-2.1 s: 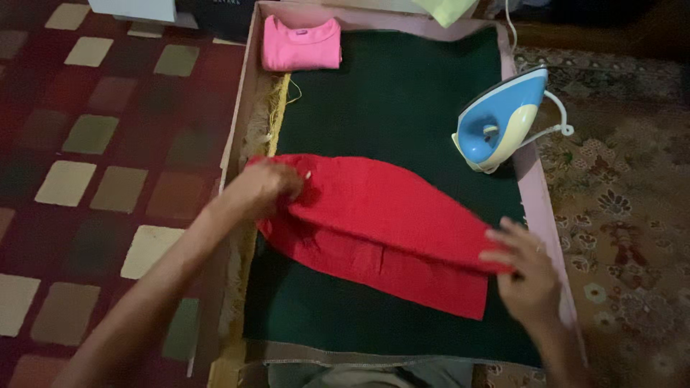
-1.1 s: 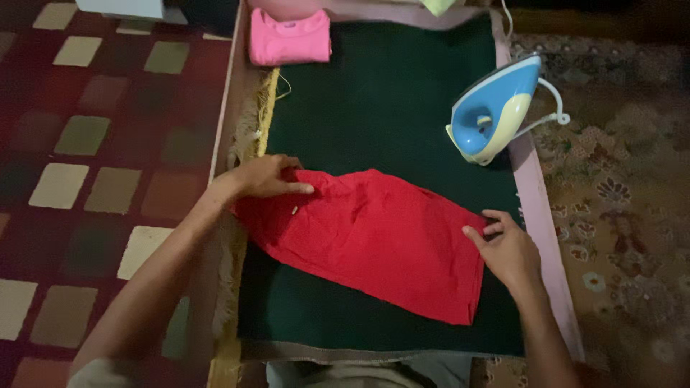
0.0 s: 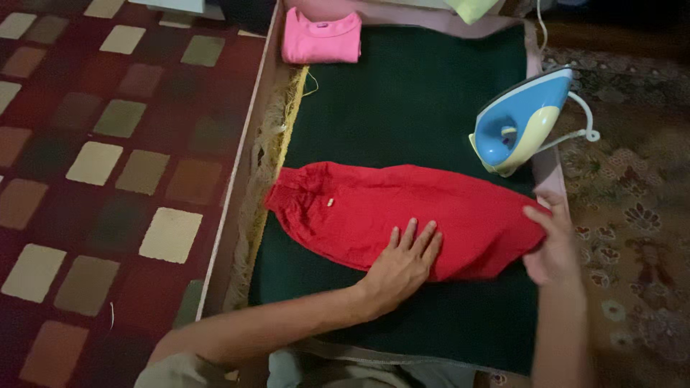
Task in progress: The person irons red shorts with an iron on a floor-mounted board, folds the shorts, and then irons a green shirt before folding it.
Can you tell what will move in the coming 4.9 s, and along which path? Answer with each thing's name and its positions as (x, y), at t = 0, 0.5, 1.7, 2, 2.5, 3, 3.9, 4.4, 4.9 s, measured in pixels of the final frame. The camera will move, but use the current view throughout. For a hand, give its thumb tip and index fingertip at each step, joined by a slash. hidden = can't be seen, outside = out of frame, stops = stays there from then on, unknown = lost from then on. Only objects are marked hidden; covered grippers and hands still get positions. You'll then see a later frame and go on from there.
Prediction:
red shorts: (401, 219) (531, 211) (401, 159) (412, 170) (398, 185) (397, 185) (394, 141) (368, 157) (368, 157)
blue and cream iron: (519, 123) (519, 123) (519, 123) (516, 107) (428, 184) (433, 189) (438, 187) (425, 163) (419, 161)
left hand: (417, 276)/(438, 237) (403, 218)/(432, 204) (385, 234)/(350, 195) (403, 186)/(387, 155) (393, 100)/(370, 70) (436, 80)/(433, 76) (430, 71)/(437, 50) (396, 148)/(389, 118) (399, 144)/(400, 122)
right hand: (525, 210)/(535, 190) (668, 184)/(688, 145) (472, 170)/(534, 158) (521, 112)/(558, 100) (418, 155)/(426, 130) (421, 161)/(427, 145) (430, 164)/(432, 146) (422, 127)/(428, 107) (425, 150)/(436, 122)

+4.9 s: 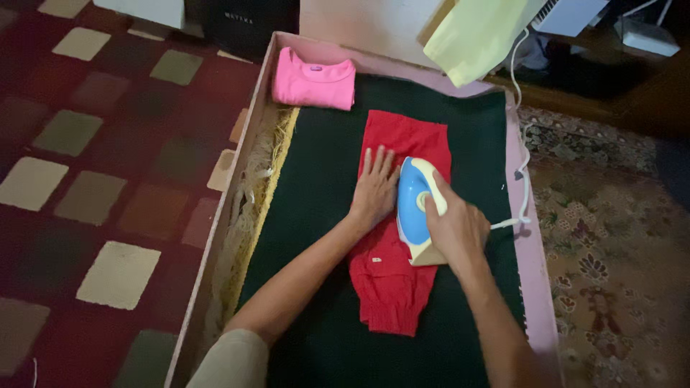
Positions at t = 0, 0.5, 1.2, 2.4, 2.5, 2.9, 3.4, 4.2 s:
blue and cream iron: (420, 210) (429, 206) (438, 176) (386, 162) (388, 191) (391, 207) (418, 196) (423, 173)
left hand: (396, 184)/(397, 162) (403, 169)/(401, 143) (396, 169)/(383, 140) (363, 193)/(362, 169) (362, 193)/(362, 172) (364, 210)/(360, 179) (359, 215)/(371, 190) (388, 206)/(377, 176)
right hand: (426, 199)/(438, 172) (435, 195)/(446, 168) (449, 162)/(461, 139) (392, 143)/(404, 117) (394, 173)/(404, 143) (396, 195)/(409, 167) (426, 187)/(439, 160) (431, 160)/(441, 133)

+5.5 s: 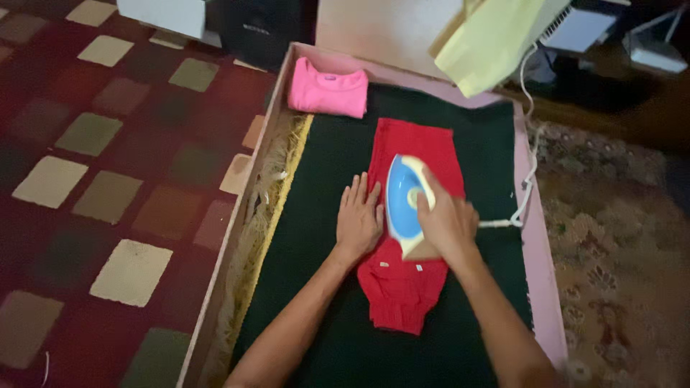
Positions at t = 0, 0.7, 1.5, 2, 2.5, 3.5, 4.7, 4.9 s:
red shorts: (415, 151) (415, 151) (415, 151) (415, 151) (415, 151) (428, 229) (402, 221) (404, 222)
blue and cream iron: (409, 205) (441, 164) (413, 256) (494, 246) (527, 257) (529, 281) stops
left hand: (381, 206)/(375, 184) (383, 202)/(375, 178) (380, 199)/(377, 178) (381, 203)/(379, 180) (355, 251)/(384, 223) (379, 268)/(403, 255) (371, 223)/(345, 194) (377, 200)/(352, 172)
right hand: (417, 198)/(425, 169) (452, 151)/(461, 127) (422, 240)/(433, 209) (502, 262)/(521, 242) (506, 275)/(526, 276) (445, 286)/(460, 248) (423, 220)/(444, 208) (411, 199)/(435, 178)

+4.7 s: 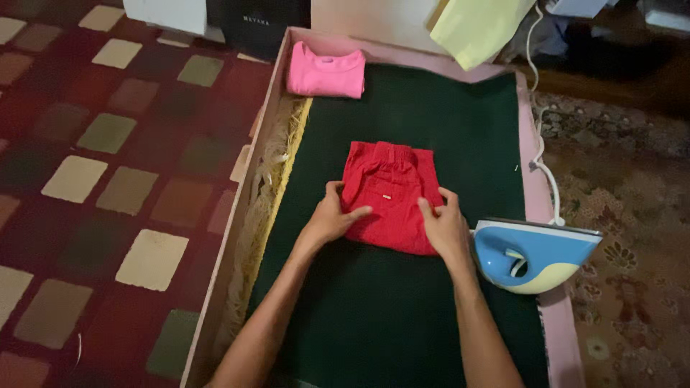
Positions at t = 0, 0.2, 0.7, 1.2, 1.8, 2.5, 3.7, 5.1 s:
red shorts: (390, 198) (389, 198) (377, 188) stops
blue and cream iron: (530, 255) (530, 255) (530, 255) (530, 253) (389, 220) (397, 249) (436, 227) (376, 235)
left hand: (369, 209)/(343, 183) (373, 185)/(348, 160) (379, 210)/(379, 182) (370, 221)/(363, 195) (351, 228)/(341, 200) (344, 228)/(337, 195) (401, 213)/(395, 179) (346, 228)/(335, 196)
right hand: (421, 204)/(443, 191) (407, 183)/(430, 161) (397, 215)/(407, 187) (507, 262)/(567, 268) (363, 197)/(377, 179) (371, 229)/(378, 207) (428, 198)/(439, 186) (361, 207)/(370, 184)

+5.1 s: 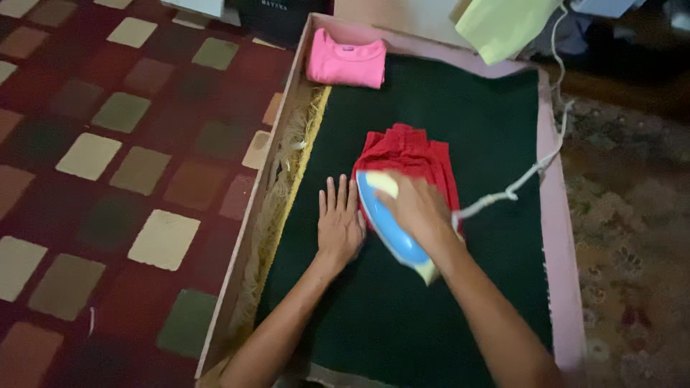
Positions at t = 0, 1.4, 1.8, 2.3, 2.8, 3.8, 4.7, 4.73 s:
red shorts: (410, 164) (410, 164) (439, 181) (542, 229) (502, 218) (425, 186) (414, 170) (421, 168)
blue and cream iron: (399, 220) (514, 217) (534, 204) (536, 197) stops
left hand: (360, 214)/(352, 181) (386, 234)/(402, 207) (405, 215)/(415, 202) (436, 192)/(440, 186) (395, 191)/(400, 165) (372, 175)/(367, 168) (410, 194)/(418, 174) (405, 184)/(410, 168)
right hand: (380, 193)/(389, 172) (512, 209)/(528, 196) (530, 216)/(562, 212) (462, 246)/(530, 197) (482, 184)/(493, 167) (442, 199)/(448, 196) (424, 203)/(433, 178) (428, 201)/(442, 178)

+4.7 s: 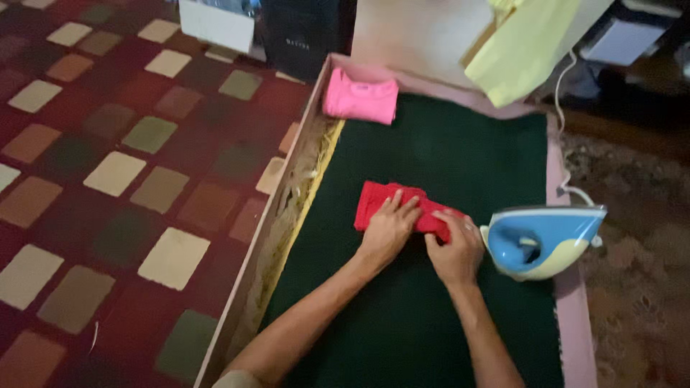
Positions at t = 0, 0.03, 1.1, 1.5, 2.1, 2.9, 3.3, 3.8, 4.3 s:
red shorts: (410, 207) (416, 206) (365, 83) (372, 92) (360, 81) stops
green shirt: hidden hidden hidden hidden hidden hidden hidden (412, 78) (420, 231)
beige garment: hidden hidden hidden outside outside outside outside outside (433, 125)
left hand: (414, 224)/(422, 204) (409, 214)/(414, 197) (379, 109)/(358, 119) (383, 107)/(360, 84) (389, 167)/(378, 140) (387, 167)/(380, 142) (388, 166)/(381, 142) (405, 178)/(377, 136) (324, 190)/(331, 177)
right hand: (428, 233)/(438, 208) (433, 232)/(446, 209) (411, 247)/(428, 222) (411, 253)/(424, 230) outside outside outside (460, 28)/(461, 25) (509, 180)/(509, 174)

